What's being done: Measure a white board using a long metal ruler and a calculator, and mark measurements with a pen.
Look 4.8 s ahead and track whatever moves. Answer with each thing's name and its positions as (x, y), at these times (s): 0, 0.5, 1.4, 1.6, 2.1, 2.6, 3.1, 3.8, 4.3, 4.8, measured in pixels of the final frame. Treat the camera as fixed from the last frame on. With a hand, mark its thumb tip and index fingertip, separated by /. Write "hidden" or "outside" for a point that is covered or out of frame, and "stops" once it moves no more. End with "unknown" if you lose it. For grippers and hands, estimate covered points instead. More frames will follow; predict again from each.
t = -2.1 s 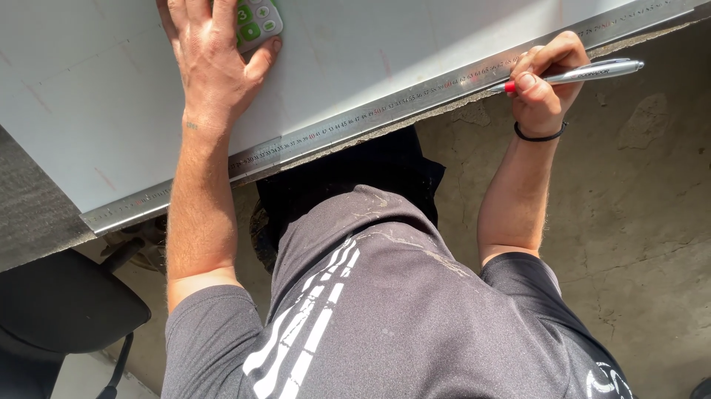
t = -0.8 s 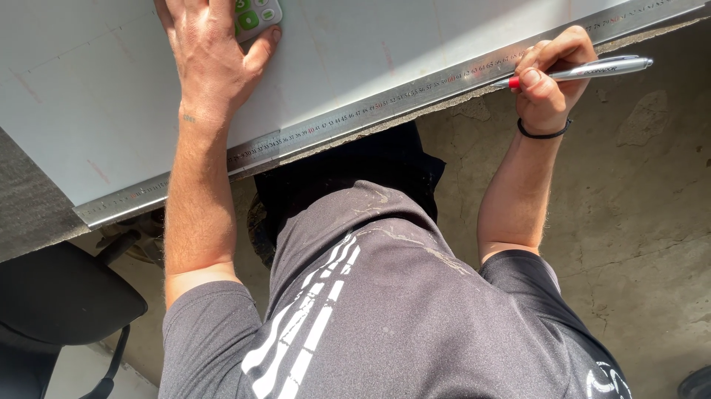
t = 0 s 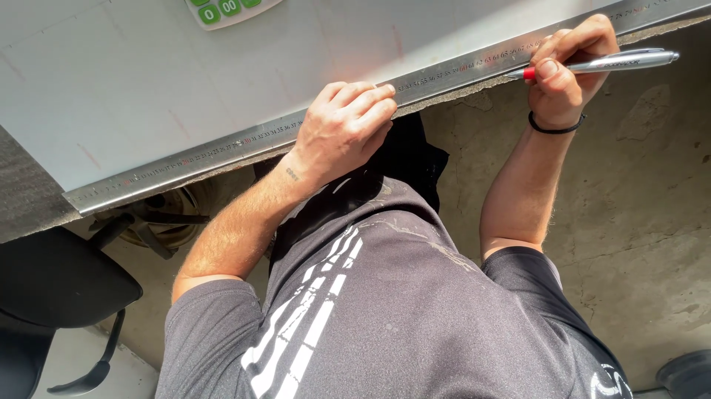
silver pen with red grip: (592, 65) (590, 62) (587, 61) (587, 60) (585, 63) (585, 62) (584, 47) (590, 44) (494, 26) outside
left hand: (388, 120)/(392, 105) (388, 146)/(391, 105) (387, 145)/(393, 104) (387, 145)/(393, 103) (388, 146)/(392, 105) (388, 147)/(392, 103) (425, 131)/(410, 83) (398, 141)/(402, 94) (419, 111)/(424, 89) (421, 157)/(432, 146)
right hand: (549, 64)/(573, 50) (547, 59)/(572, 46) (546, 58)/(567, 44) (546, 58)/(567, 43) (543, 60)/(565, 44) (543, 59)/(565, 44) (541, 47)/(560, 35) (547, 43)/(565, 29) (439, 22)/outside (342, 23)/outside

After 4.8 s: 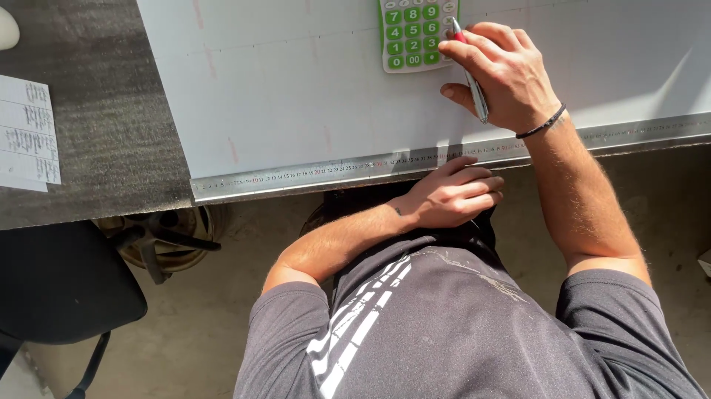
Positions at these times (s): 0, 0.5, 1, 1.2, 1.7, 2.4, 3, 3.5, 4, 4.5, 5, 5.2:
silver pen with red grip: (471, 73) (435, 77) (433, 66) (476, 73) (481, 96) (545, 121) (593, 163) (580, 175) (534, 197) stops
left hand: (484, 203)/(496, 195) (482, 207)/(491, 198) (480, 209)/(488, 202) (479, 204)/(487, 198) (480, 209)/(487, 201) (481, 201)/(487, 195) (481, 186)/(489, 181) (471, 178)/(477, 177) (471, 174)/(476, 175) stops
right hand: (443, 88)/(444, 44) (410, 98)/(406, 52) (407, 86)/(405, 40) (463, 68)/(450, 45) (469, 86)/(457, 70) (496, 117)/(504, 92) (543, 145)/(557, 141) (524, 163)/(539, 158) (497, 170)/(514, 175) stops

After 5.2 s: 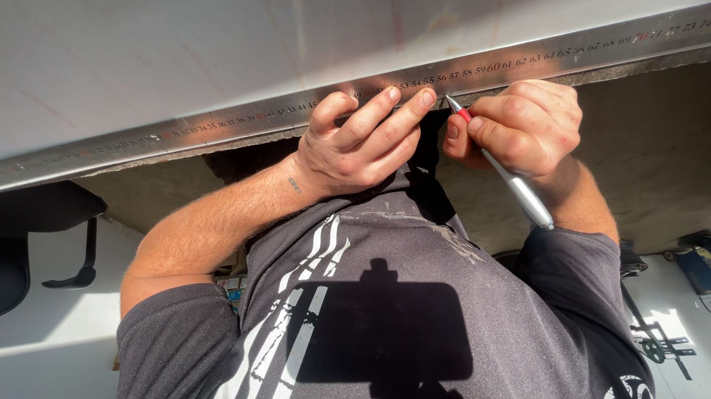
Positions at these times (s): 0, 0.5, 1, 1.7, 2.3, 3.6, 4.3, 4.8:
silver pen with red grip: (500, 163) (501, 161) (503, 163) (605, 128) (666, 106) (255, 5) (401, 5) (413, 16)
left hand: (410, 119)/(415, 122) (411, 119)/(417, 122) (411, 121)/(415, 123) (410, 133)/(424, 116) (363, 183)/(371, 173) (351, 163)/(357, 146) (357, 169)/(362, 155) (361, 169)/(367, 155)
right hand: (453, 103)/(474, 122) (452, 104)/(474, 125) (450, 106)/(475, 127) (571, 141)/(580, 56) (630, 59)/outside outside outside outside

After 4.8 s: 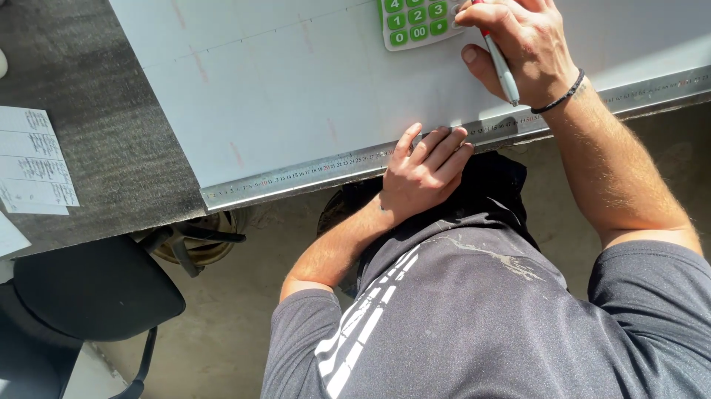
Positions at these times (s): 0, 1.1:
silver pen with red grip: (495, 53) (427, 47)
right hand: (465, 47)/(461, 20) (413, 32)/(391, 7)

